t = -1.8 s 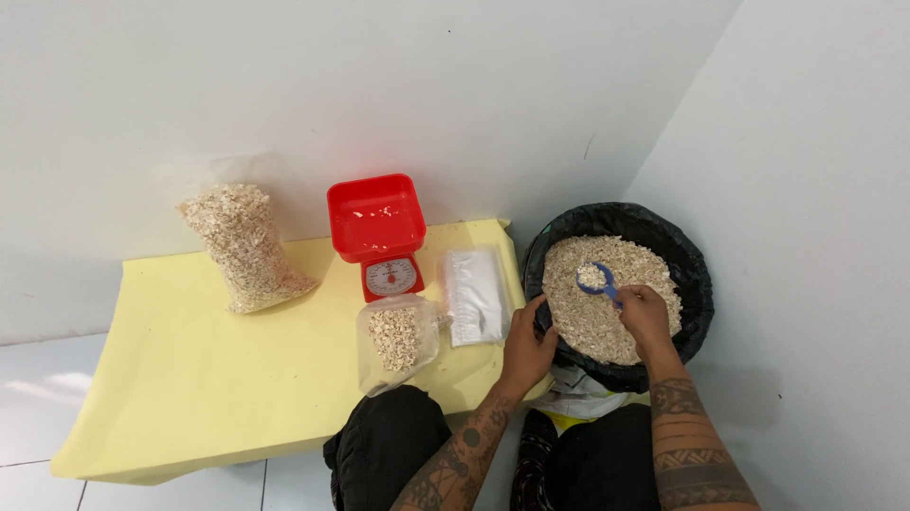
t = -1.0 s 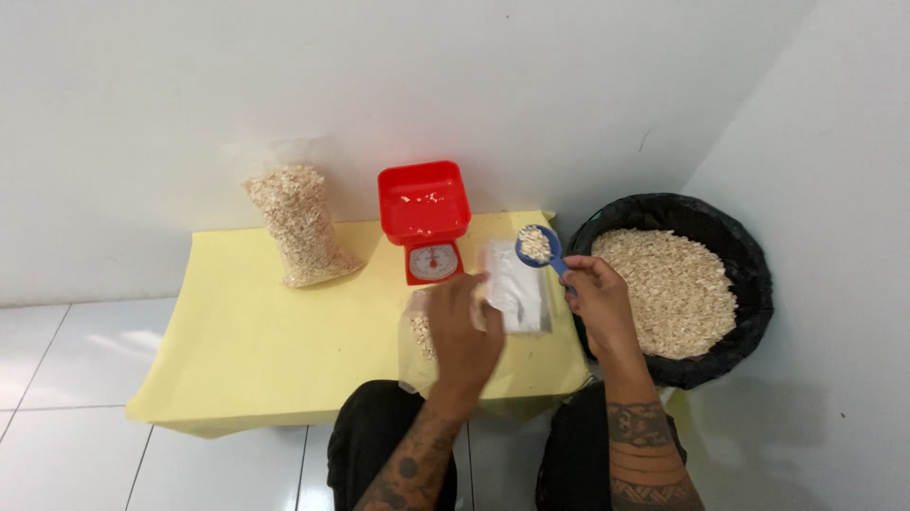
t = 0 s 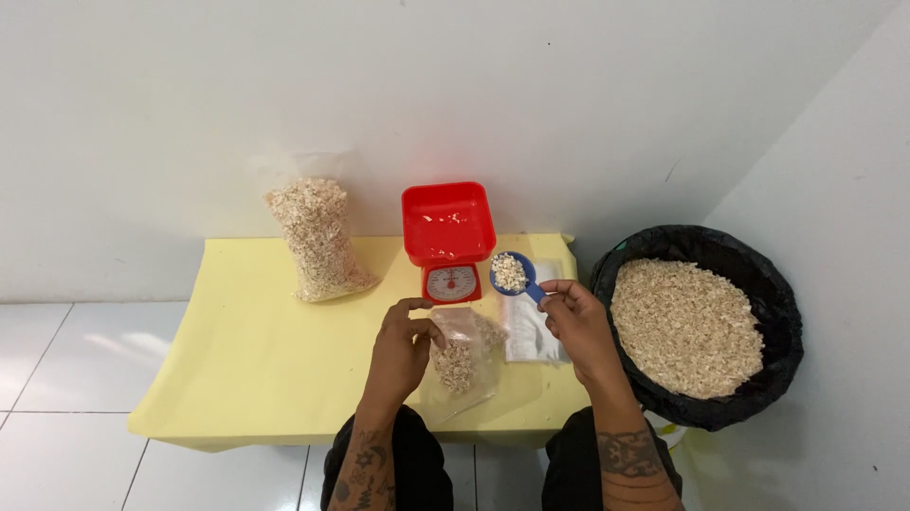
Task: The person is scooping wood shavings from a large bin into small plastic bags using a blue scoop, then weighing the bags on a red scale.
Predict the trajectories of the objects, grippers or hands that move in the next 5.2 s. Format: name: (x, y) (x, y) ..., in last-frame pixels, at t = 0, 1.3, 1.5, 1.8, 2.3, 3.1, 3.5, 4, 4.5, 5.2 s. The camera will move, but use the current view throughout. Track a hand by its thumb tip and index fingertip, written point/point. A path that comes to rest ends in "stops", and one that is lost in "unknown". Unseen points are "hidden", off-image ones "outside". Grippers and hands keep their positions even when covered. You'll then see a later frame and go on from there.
blue plastic scoop: (515, 277) (485, 311) (480, 311) (476, 319) (477, 313) (475, 277) (536, 257) (577, 251) (641, 279) (664, 339)
partly filled clear plastic bag: (461, 356) (477, 343) (476, 343) (479, 348) (474, 346) (470, 339) stops
left hand: (427, 339)/(439, 351) (452, 355)/(459, 292) (452, 356)/(459, 291) (452, 358)/(457, 291) (443, 353)/(453, 292) (464, 335)/(444, 289) (472, 326)/(435, 291) (528, 360)/(516, 331) (542, 368)/(539, 339) (606, 352)/(599, 323)
right hand: (548, 302)/(540, 289) (500, 330)/(505, 315) (500, 333)/(494, 325) (496, 336)/(489, 333) (500, 333)/(495, 327) (501, 296)/(506, 288) (574, 280)/(578, 276) (604, 290)/(604, 277) (659, 313)/(653, 299) (684, 359)/(685, 349)

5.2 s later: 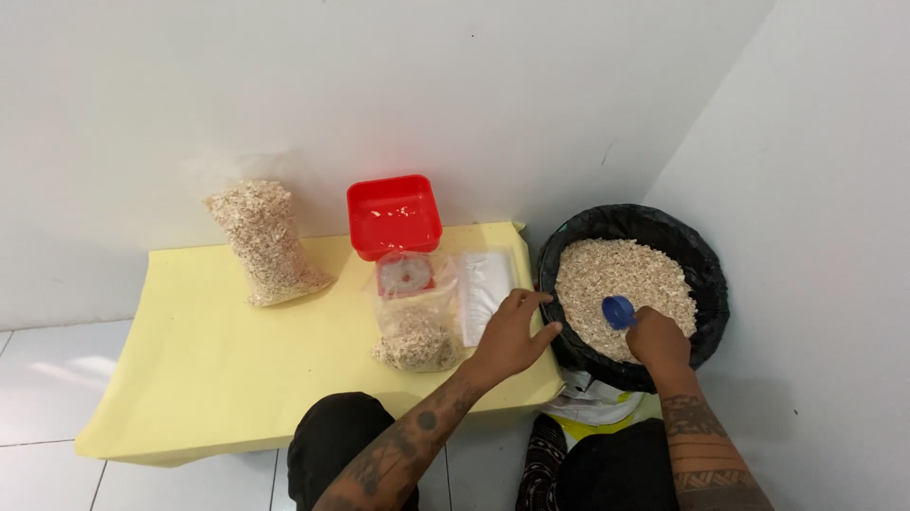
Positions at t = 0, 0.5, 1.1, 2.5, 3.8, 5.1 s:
blue plastic scoop: (620, 312) (609, 319) (597, 315) (608, 301) (648, 273) (455, 260)
left hand: (555, 324)/(549, 298) (575, 336)/(559, 303) (575, 341)/(553, 308) (574, 336)/(553, 302) (566, 339)/(545, 304) (400, 301)/(399, 292)
right hand: (638, 330)/(640, 320) (626, 336)/(625, 325) (620, 327)/(608, 325) (623, 320)/(626, 307) (659, 300)/(665, 291) (486, 289)/(482, 270)

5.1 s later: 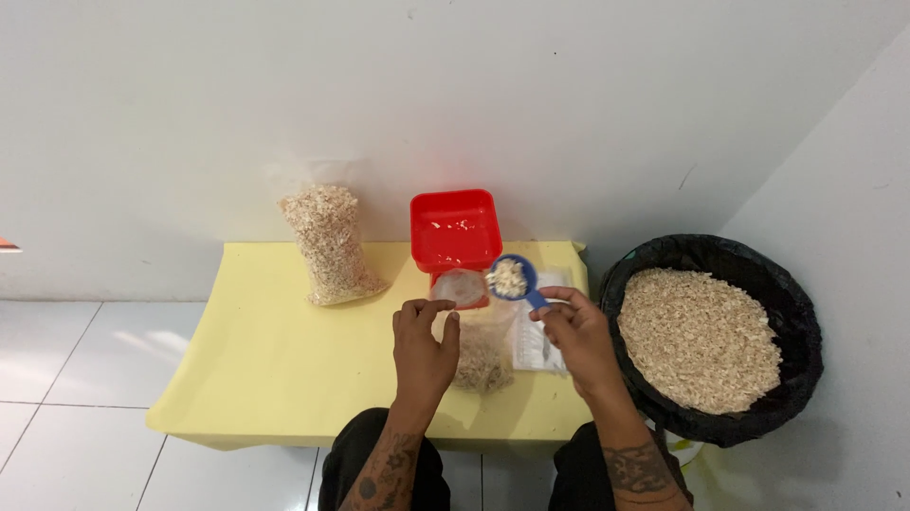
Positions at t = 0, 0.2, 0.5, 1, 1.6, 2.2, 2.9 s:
blue plastic scoop: (513, 280) (489, 290) (485, 295) (485, 301) (482, 320) (476, 310) (480, 309)
left hand: (455, 318)/(455, 309) (450, 315)/(442, 302) (441, 330)/(433, 303) (438, 343)/(446, 305) (452, 353)/(452, 299) stops
right hand: (544, 313)/(540, 292) (521, 319)/(517, 297) (516, 323)/(510, 302) (517, 325)/(510, 307) (512, 337)/(498, 326) stops

